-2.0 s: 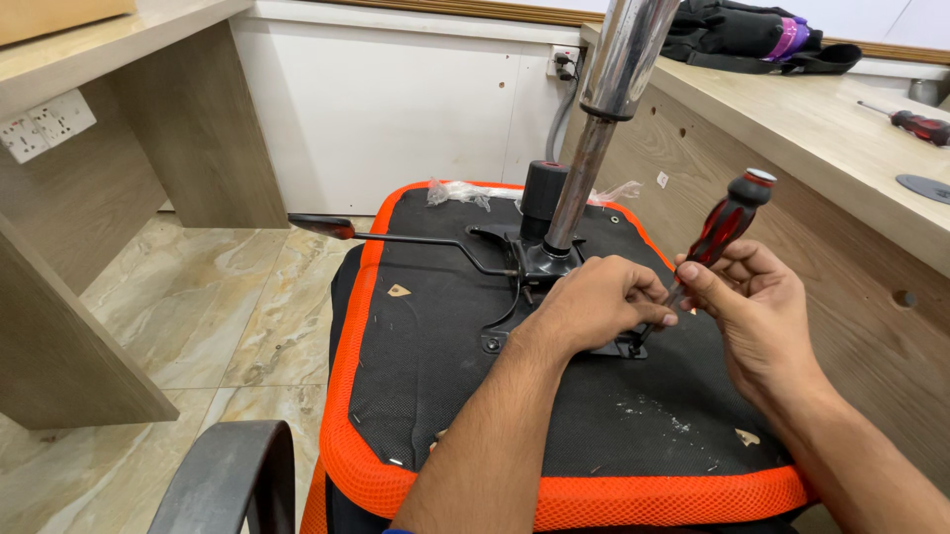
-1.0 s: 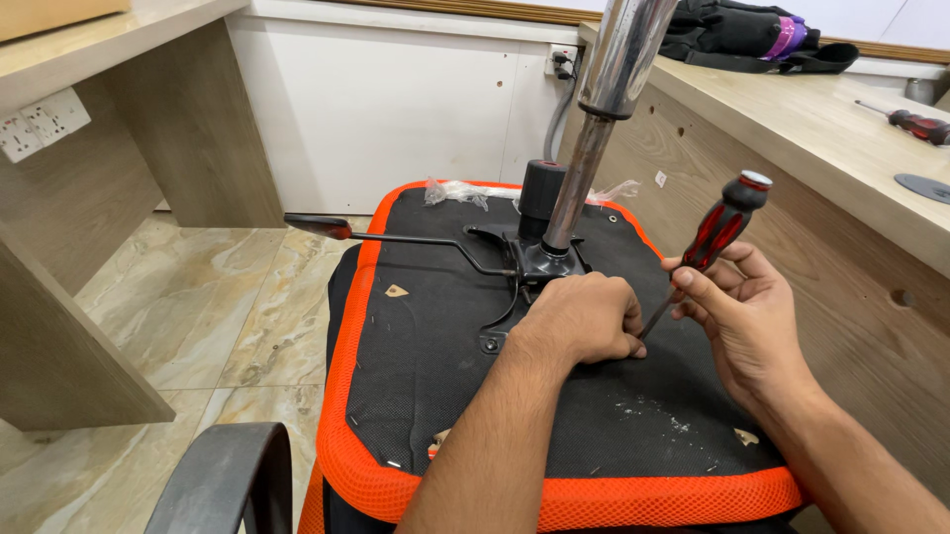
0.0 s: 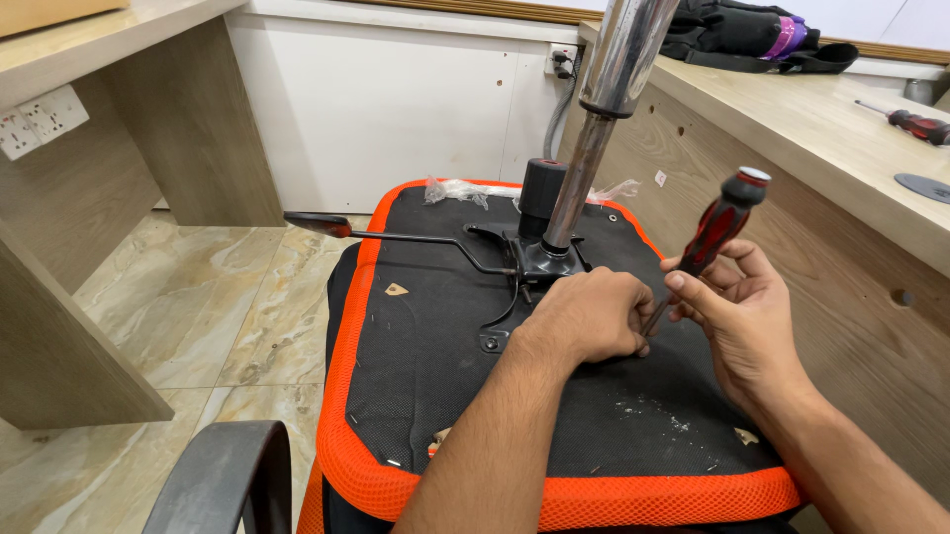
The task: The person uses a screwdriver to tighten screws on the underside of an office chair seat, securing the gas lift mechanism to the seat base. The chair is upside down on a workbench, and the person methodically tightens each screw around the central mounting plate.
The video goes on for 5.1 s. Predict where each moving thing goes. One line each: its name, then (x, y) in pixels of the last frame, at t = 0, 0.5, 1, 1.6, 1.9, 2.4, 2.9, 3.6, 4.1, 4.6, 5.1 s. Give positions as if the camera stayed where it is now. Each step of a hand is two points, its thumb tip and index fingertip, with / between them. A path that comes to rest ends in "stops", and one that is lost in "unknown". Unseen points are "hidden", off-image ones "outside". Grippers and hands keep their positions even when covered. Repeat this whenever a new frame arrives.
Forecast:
red and black screwdriver: (707, 245) (702, 240) (700, 239) (690, 236) (699, 240) (701, 239) (703, 239) (701, 240) (697, 236) (695, 235) (689, 232)
right hand: (678, 276)/(702, 247) (693, 265)/(700, 238) (688, 264)/(677, 249) (689, 263)/(671, 257) (683, 268)/(680, 261) (682, 267)/(689, 259) (684, 269)/(691, 256) (683, 268)/(690, 259) (684, 267)/(689, 253) (689, 263)/(678, 252) (688, 260)/(673, 258)

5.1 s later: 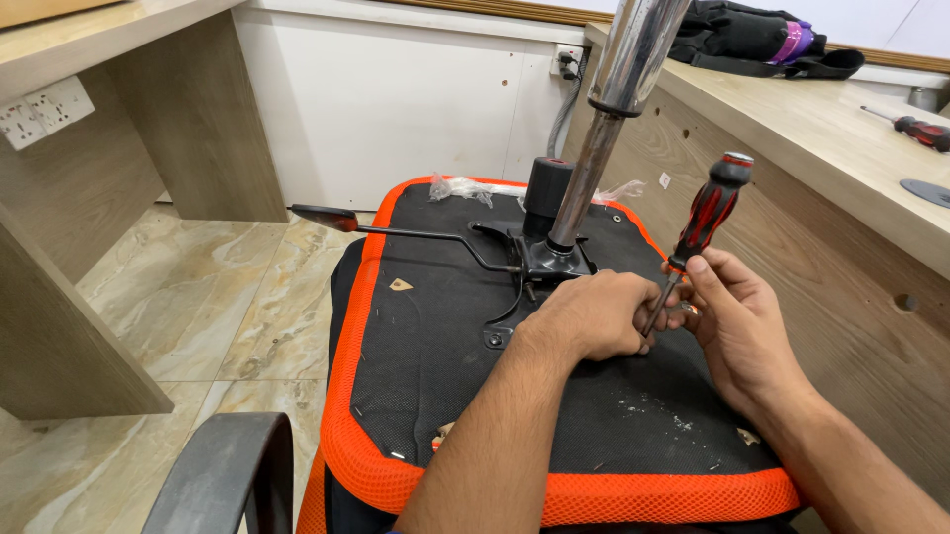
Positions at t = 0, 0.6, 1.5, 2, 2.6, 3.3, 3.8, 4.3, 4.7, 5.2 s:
red and black screwdriver: (695, 233) (705, 235) (721, 243) (714, 242) (706, 238) (702, 236) (706, 238) (699, 236) (709, 238) (697, 237)

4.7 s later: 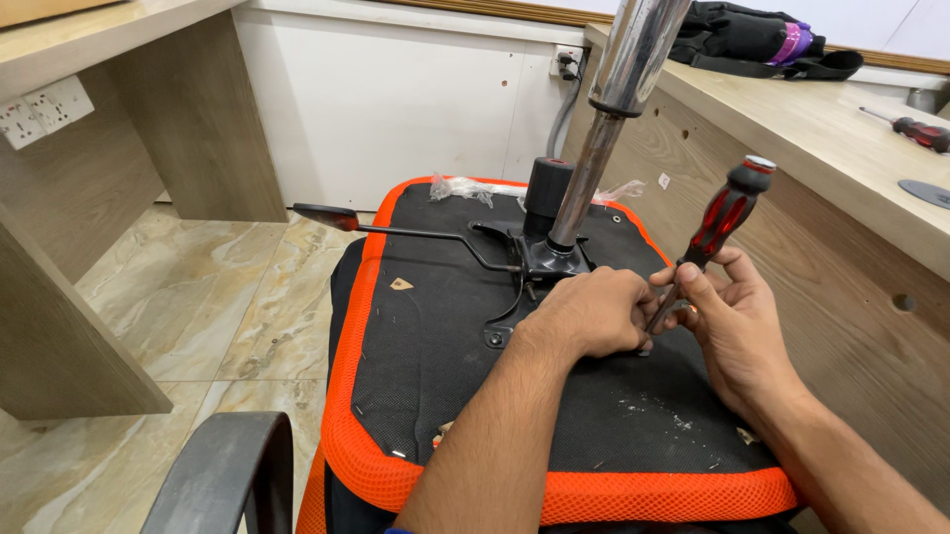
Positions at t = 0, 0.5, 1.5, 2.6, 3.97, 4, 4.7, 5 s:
red and black screwdriver: (710, 237) (697, 236) (724, 243) (736, 251) (719, 238) (718, 237) (714, 233) (725, 240)
left hand: (645, 353)/(648, 327) (644, 352)/(649, 330) (647, 357)/(645, 323) (627, 334)/(649, 327) (650, 352)/(644, 326) (650, 352)/(645, 325) (645, 346)/(650, 330) (645, 345)/(642, 330)

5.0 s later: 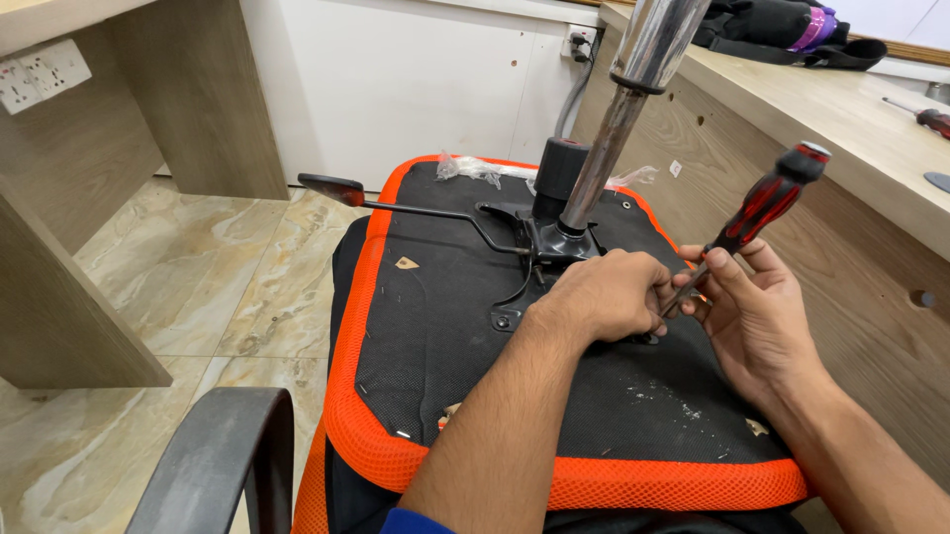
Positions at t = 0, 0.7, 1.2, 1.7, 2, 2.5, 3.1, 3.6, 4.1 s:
red and black screwdriver: (744, 225) (737, 220) (730, 218) (725, 212) (728, 216) (727, 217) (727, 226) (721, 213) (730, 215)

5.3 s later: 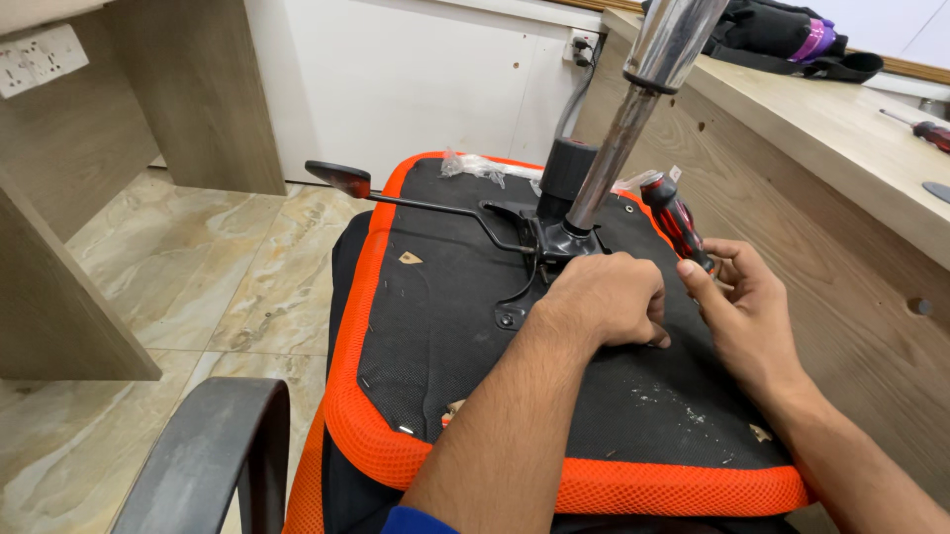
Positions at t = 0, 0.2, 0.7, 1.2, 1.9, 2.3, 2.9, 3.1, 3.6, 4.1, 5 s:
red and black screwdriver: (689, 248) (683, 256) (674, 268) (676, 267) (667, 266) (669, 265) (717, 288) (716, 289) (709, 290) (708, 289) (719, 282)
left hand: (656, 348)/(644, 328) (656, 345)/(658, 332) (669, 342)/(655, 310) (662, 347)/(651, 337) (654, 346)/(653, 329) (669, 334)/(647, 315) (642, 319)/(651, 314) (621, 328)/(633, 325) (617, 319)/(623, 318) (615, 333)/(623, 322) (603, 299)/(624, 297)
right hand: (689, 270)/(695, 251) (676, 274)/(683, 257) (675, 284)/(677, 267) (674, 282)/(679, 272) (671, 286)/(674, 277) (674, 286)/(675, 277) (688, 282)/(699, 278) (684, 285)/(695, 278) (674, 284)/(687, 292) (674, 286)/(688, 292) (671, 262)/(683, 278)

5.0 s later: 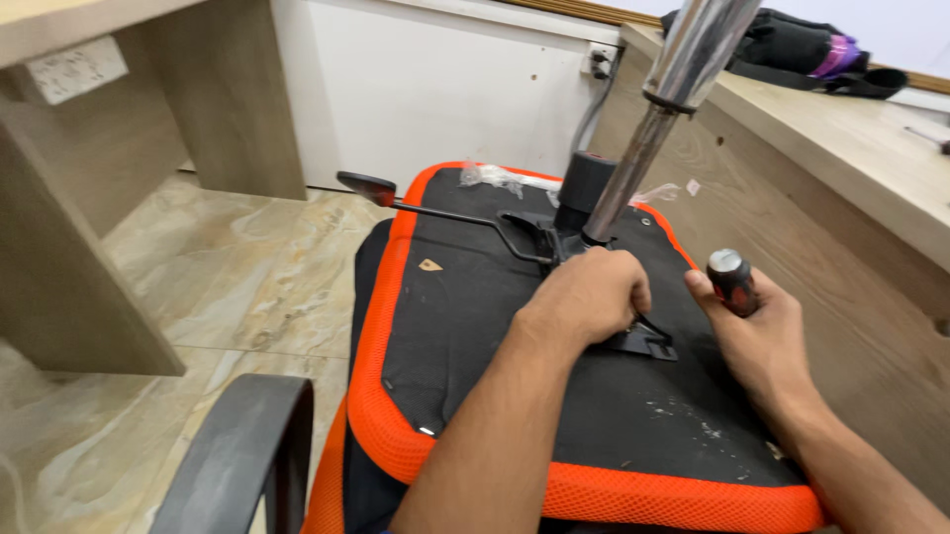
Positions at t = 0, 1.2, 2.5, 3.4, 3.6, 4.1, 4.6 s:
red and black screwdriver: (741, 297) (876, 290) (812, 245) (794, 241) (798, 241) (794, 239) (791, 234)
left hand: (622, 310)/(643, 309) (648, 303)/(637, 297) (716, 360)/(707, 324) (704, 359)/(688, 332) stops
right hand: (692, 275)/(704, 291) (845, 251)/(829, 268) (785, 230)/(780, 236) (758, 247)/(797, 238) (761, 246)/(791, 244) (765, 246)/(783, 244) (773, 245)/(795, 234)

